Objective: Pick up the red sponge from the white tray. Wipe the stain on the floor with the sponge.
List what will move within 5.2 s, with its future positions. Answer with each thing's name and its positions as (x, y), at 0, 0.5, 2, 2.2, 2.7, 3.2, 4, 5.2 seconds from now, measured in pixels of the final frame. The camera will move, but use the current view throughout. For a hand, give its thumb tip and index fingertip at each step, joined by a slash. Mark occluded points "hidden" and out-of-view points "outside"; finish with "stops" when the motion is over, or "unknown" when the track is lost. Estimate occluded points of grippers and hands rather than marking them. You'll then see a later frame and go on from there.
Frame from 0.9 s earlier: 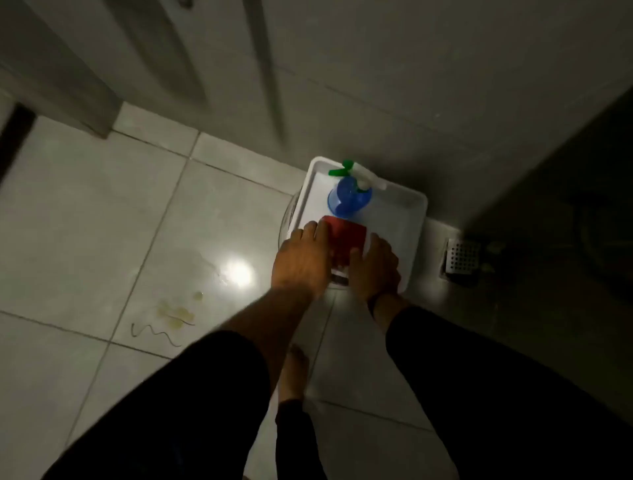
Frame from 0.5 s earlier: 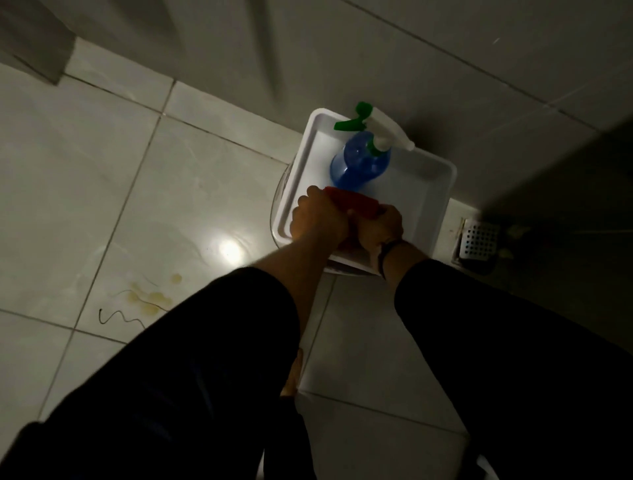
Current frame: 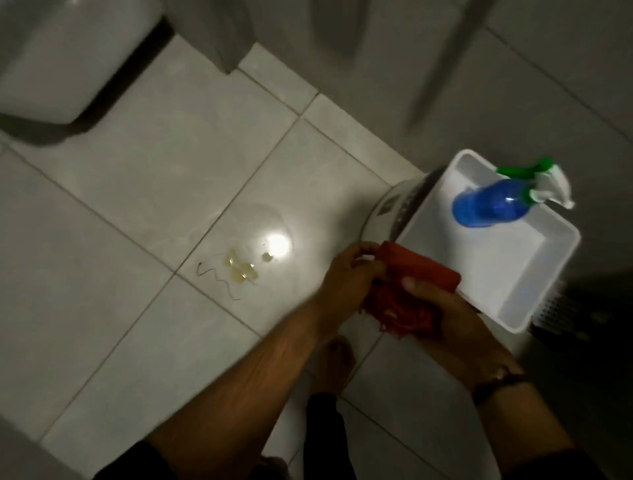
red sponge: (410, 287) (237, 244) (243, 273) (264, 250) (239, 243) (222, 298) (217, 249) (260, 324)
left hand: (375, 270)/(381, 256) (188, 305)/(169, 300) (184, 312)/(164, 297) stops
right hand: (392, 277)/(382, 265) (236, 244)/(238, 221) (250, 282)/(244, 255) (257, 253)/(264, 225) (239, 251)/(246, 223) (224, 312)/(224, 287) (210, 260)/(213, 232) (265, 328)/(256, 306)

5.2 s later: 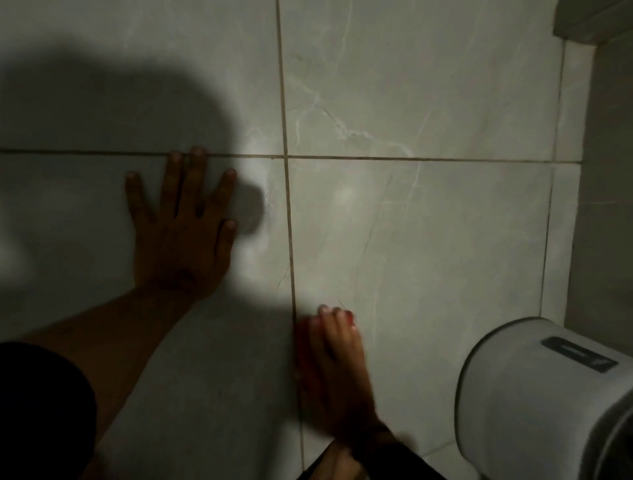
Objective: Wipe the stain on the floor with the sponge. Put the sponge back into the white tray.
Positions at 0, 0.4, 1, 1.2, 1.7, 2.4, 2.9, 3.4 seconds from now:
red sponge: (321, 348) (342, 168) (291, 285) (380, 302) (309, 256) outside outside outside
left hand: (226, 220)/(220, 167) (226, 218)/(220, 166) (224, 221)/(218, 168) (226, 221)/(220, 169) (233, 228)/(223, 176) outside outside outside
right hand: (306, 350)/(319, 308) (308, 196)/(341, 156) (283, 300)/(289, 258) (360, 295)/(383, 259) (297, 272)/(316, 233) outside outside outside

